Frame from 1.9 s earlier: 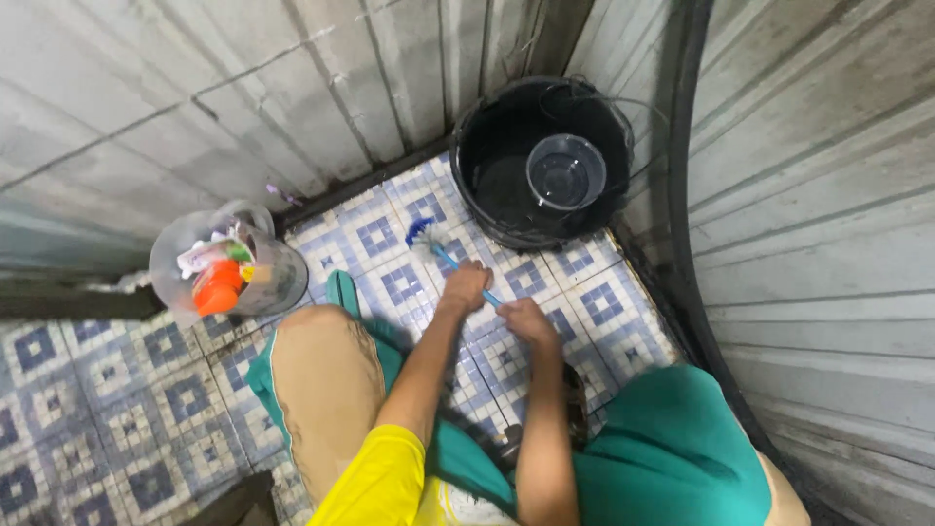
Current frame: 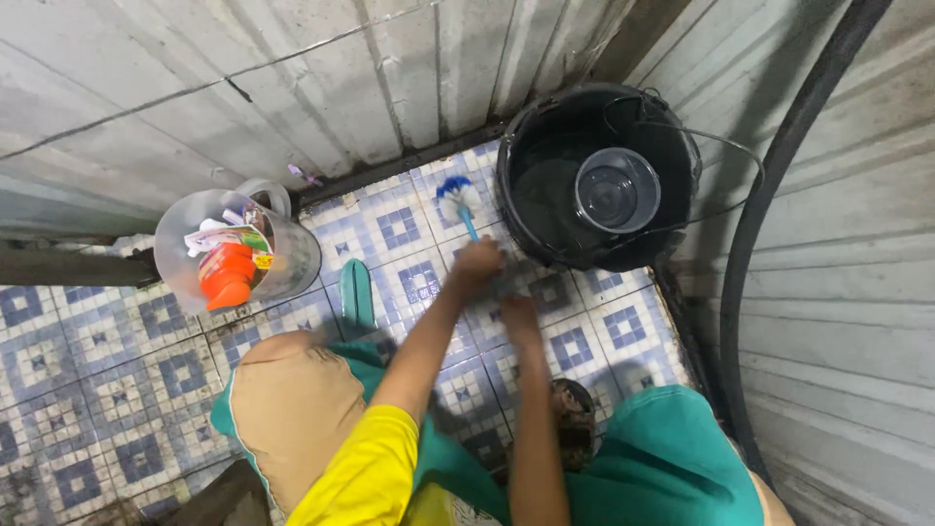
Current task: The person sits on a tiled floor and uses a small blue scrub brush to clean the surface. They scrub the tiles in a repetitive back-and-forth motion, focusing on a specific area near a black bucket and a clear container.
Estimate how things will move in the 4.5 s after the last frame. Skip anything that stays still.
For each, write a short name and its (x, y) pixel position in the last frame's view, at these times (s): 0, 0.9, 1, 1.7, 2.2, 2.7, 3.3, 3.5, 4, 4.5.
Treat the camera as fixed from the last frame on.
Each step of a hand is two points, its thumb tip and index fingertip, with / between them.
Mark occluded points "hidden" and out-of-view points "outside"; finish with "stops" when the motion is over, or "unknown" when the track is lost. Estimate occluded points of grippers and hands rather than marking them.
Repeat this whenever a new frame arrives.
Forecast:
blue long-handled scrub brush: (472, 232) (494, 238) (466, 220) (472, 251) (468, 264) (479, 284) (481, 285) (458, 278) (467, 278) (481, 287)
left hand: (499, 263)/(499, 262) (534, 269)/(525, 270) (499, 260)/(494, 262) (511, 280)/(504, 273) (518, 293)/(500, 291) (533, 304)/(515, 306) (532, 302)/(517, 305) (508, 306)/(496, 305) (518, 297)/(503, 301) (535, 309)/(517, 309)
right hand: (500, 302)/(495, 302) (526, 309)/(518, 301) (494, 293)/(486, 288) (521, 308)/(519, 312) (529, 323)/(522, 325) (543, 330)/(535, 326) (551, 315)/(540, 320) (518, 325)/(515, 335) (539, 318)/(529, 329) (554, 351)/(542, 348)

